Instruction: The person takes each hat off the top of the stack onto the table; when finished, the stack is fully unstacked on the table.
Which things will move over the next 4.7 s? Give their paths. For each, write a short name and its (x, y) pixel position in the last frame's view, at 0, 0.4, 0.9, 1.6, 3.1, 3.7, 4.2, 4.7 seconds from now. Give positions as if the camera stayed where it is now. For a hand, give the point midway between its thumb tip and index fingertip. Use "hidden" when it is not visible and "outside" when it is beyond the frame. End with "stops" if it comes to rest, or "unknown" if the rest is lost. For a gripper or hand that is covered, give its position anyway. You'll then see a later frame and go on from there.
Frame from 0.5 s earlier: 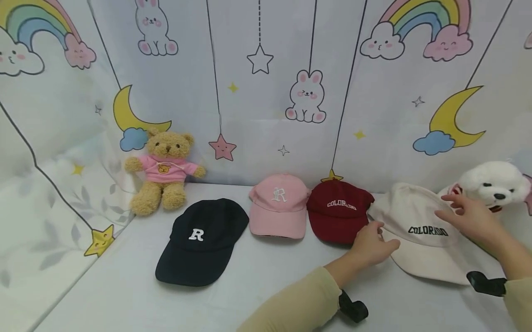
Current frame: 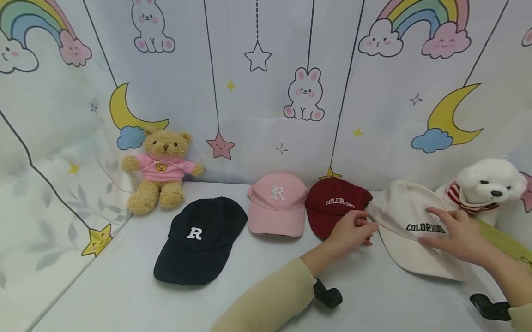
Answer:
cream COLORADO baseball cap: (418, 230) (417, 228) (413, 225) (410, 221) (407, 218) stops
left hand: (376, 222) (364, 222) (346, 221) (309, 219) (229, 223) (193, 229) (172, 232) (166, 236)
right hand: (430, 225) (427, 226) (423, 223) (419, 219) (335, 198) (274, 195) (247, 197) (222, 204)

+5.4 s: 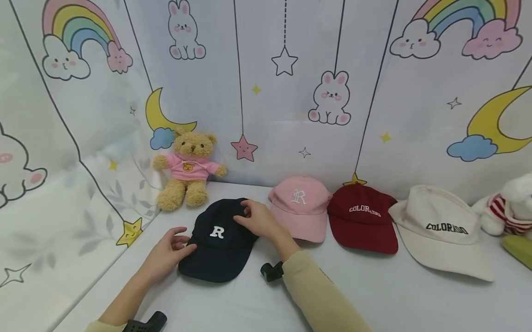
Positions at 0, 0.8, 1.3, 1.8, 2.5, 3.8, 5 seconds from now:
black baseball cap with white R: (221, 239) (214, 236) (216, 234) (218, 231) (228, 219) (239, 205) (244, 203)
left hand: (192, 238) (190, 240) (191, 241) (193, 237) (203, 225) (218, 207) (224, 207)
right hand: (238, 211) (229, 204) (233, 202) (237, 199) (246, 189) (254, 179) (255, 185)

